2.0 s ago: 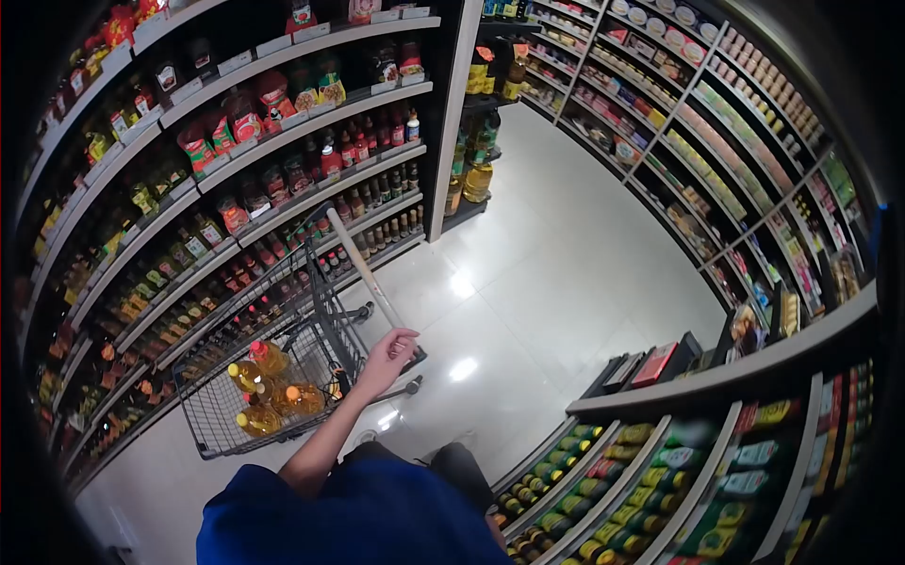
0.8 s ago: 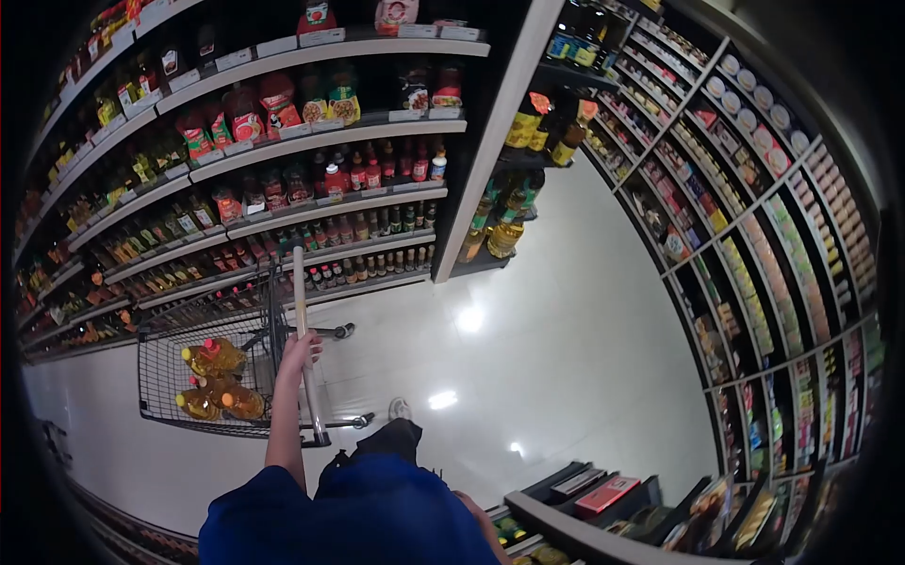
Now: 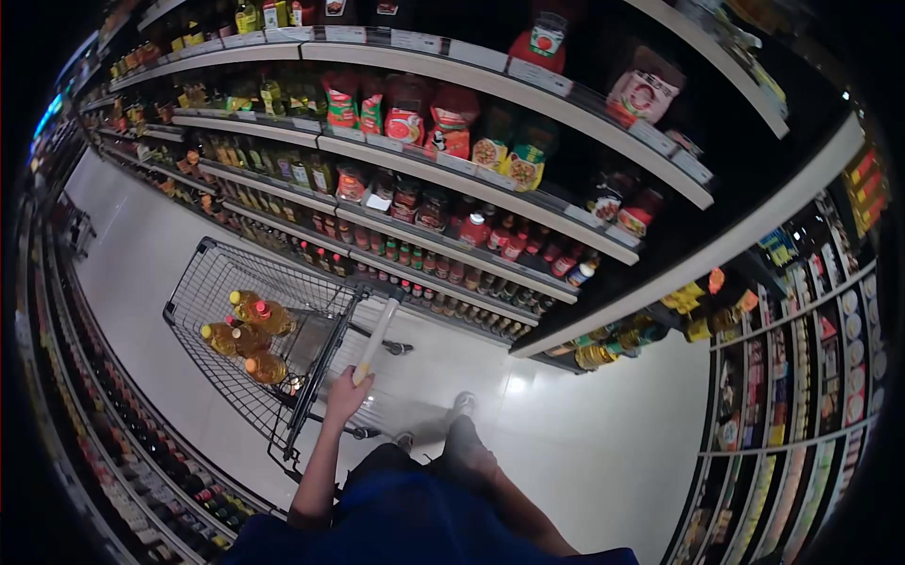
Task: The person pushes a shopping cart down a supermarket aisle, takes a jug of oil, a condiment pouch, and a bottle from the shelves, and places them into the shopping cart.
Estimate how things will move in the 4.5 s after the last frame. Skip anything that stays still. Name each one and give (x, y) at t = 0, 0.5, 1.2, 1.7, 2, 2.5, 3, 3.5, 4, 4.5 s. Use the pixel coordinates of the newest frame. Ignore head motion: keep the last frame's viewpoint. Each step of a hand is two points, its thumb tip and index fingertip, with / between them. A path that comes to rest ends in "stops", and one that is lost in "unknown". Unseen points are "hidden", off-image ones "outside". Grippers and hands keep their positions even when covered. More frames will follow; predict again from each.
wire shopping cart: (276, 343) (289, 336) (279, 326) (251, 322) (227, 324) (202, 317) (181, 289) (166, 253) (147, 230) (131, 226)
left hand: (371, 377)/(359, 373) (358, 407)/(335, 407) (336, 452)/(323, 455) (318, 444)/(308, 447) (298, 437)/(288, 433) (266, 426)/(258, 416) (234, 388)/(233, 385) (197, 340)/(192, 340) (163, 312)/(160, 315) (137, 290)/(135, 289)
right hand: (456, 456)/(467, 449) (489, 403)/(490, 403) (388, 343)/(370, 320) (363, 340)/(353, 329) (347, 341)/(343, 334) (315, 333)/(318, 323) (272, 299)/(276, 290) (235, 255)/(237, 250) (198, 232)/(203, 229) (173, 225)/(178, 222)

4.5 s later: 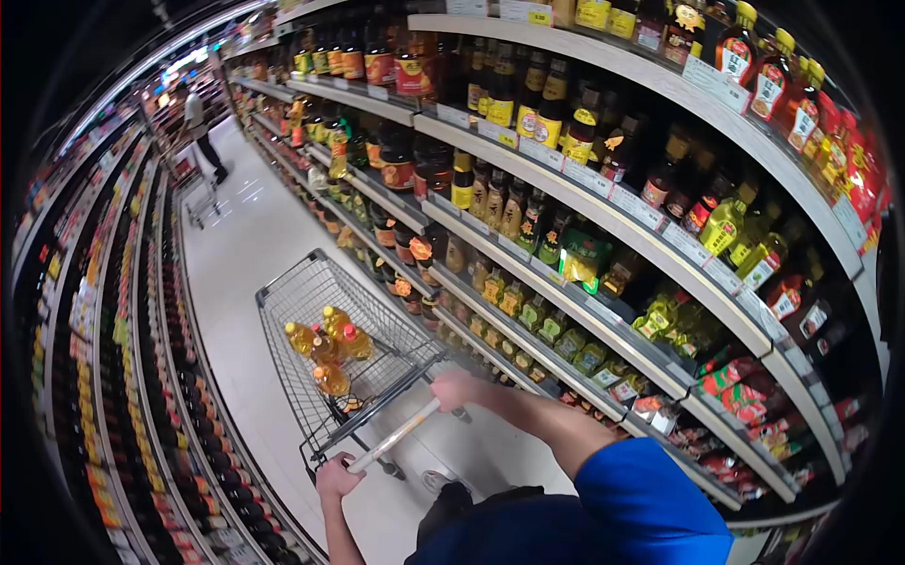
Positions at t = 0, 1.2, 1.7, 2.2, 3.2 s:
wire shopping cart: (344, 360) (291, 283) (284, 258) (263, 238) (253, 244)
left hand: (364, 475)/(351, 463) (288, 380)/(285, 376) (268, 345)/(264, 343) (255, 316)/(258, 314) (267, 309)/(268, 311)
right hand: (445, 409)/(447, 400) (355, 315)/(355, 313) (333, 295)/(332, 291) (312, 276)/(313, 272) (302, 281)/(303, 278)

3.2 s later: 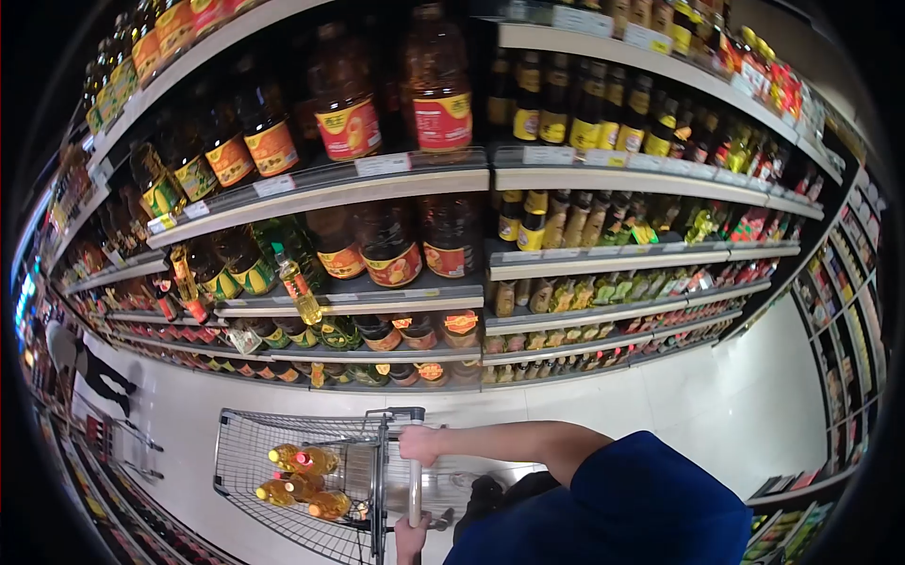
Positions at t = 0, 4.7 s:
wire shopping cart: (318, 480) (764, 406)
left hand: (428, 517)/(425, 517) (720, 476)/(712, 473)
right hand: (426, 457)/(420, 454) (746, 504)/(749, 496)

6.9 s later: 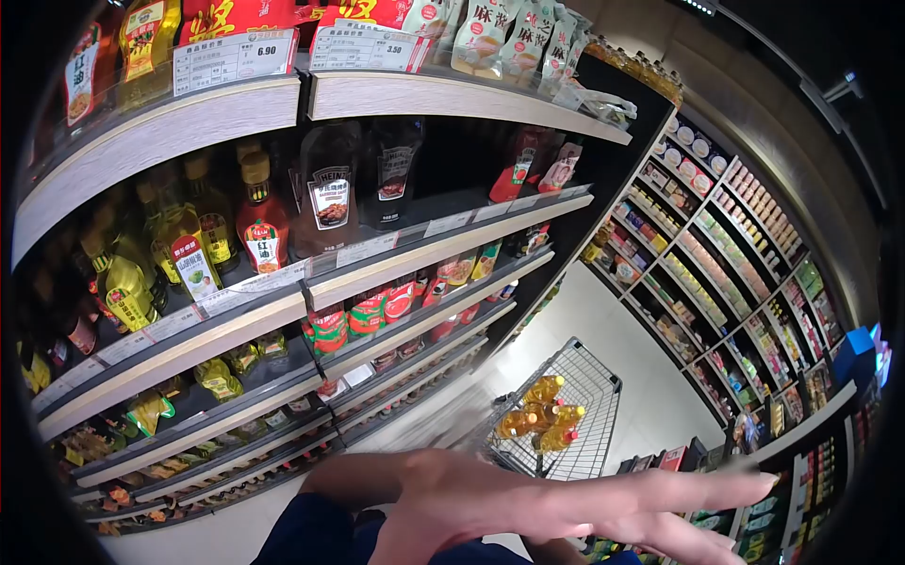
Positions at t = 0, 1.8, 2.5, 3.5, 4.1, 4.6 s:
wire shopping cart: (554, 421) hidden (555, 427) (537, 458) (499, 526) (440, 560)

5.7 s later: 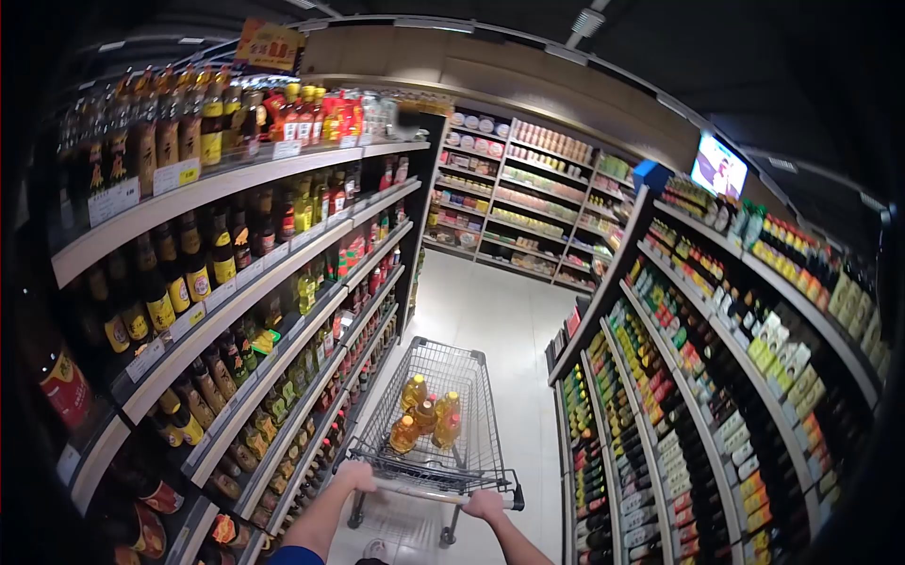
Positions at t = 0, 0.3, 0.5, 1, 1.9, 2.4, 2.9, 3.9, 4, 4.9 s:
wire shopping cart: (438, 424) (444, 450) (440, 466) (405, 511) outside outside outside hidden hidden hidden
left hand: (375, 491)/(363, 478) (375, 524)/(361, 510) (370, 544)/(358, 531) outside outside unknown
right hand: (464, 508)/(474, 502) (470, 535)/(478, 529) (471, 554)/(478, 547) outside outside unknown

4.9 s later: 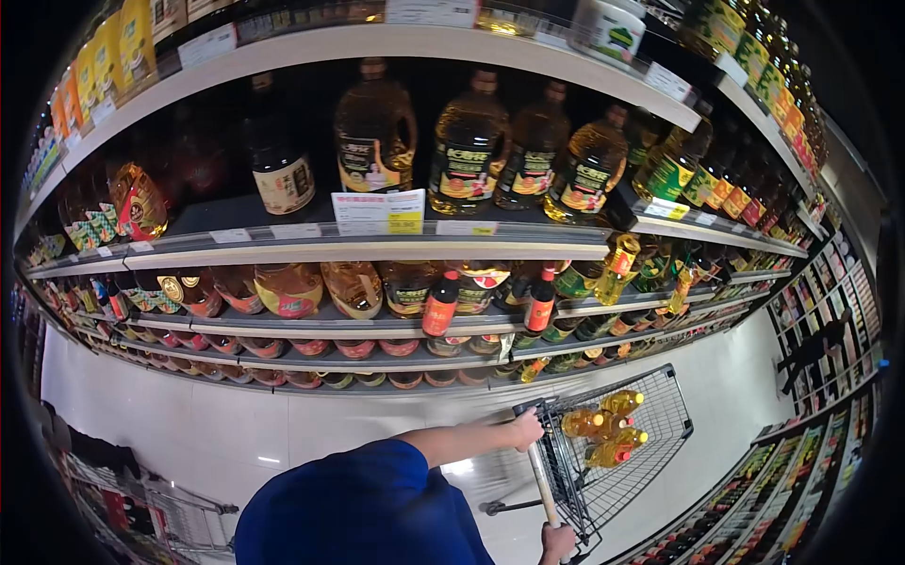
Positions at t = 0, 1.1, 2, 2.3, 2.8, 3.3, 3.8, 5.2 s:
wire shopping cart: (601, 449) (494, 468) (417, 486) (395, 464) (356, 453) (312, 472) (271, 476) (167, 425)
left hand: (519, 444)/(525, 438) (405, 443)/(410, 439) (335, 446)/(339, 443) (320, 441)/(325, 437) (283, 429)/(289, 426) (253, 433)/(258, 428) (219, 438)/(223, 432) (146, 407)/(149, 404)
right hand: (549, 526)/(558, 530) (428, 536)/(437, 543) (362, 543)/(374, 548) (344, 536)/(354, 544) (302, 522)/(312, 532) (273, 522)/(283, 532) (242, 527)/(251, 533) (157, 480)/(164, 491)

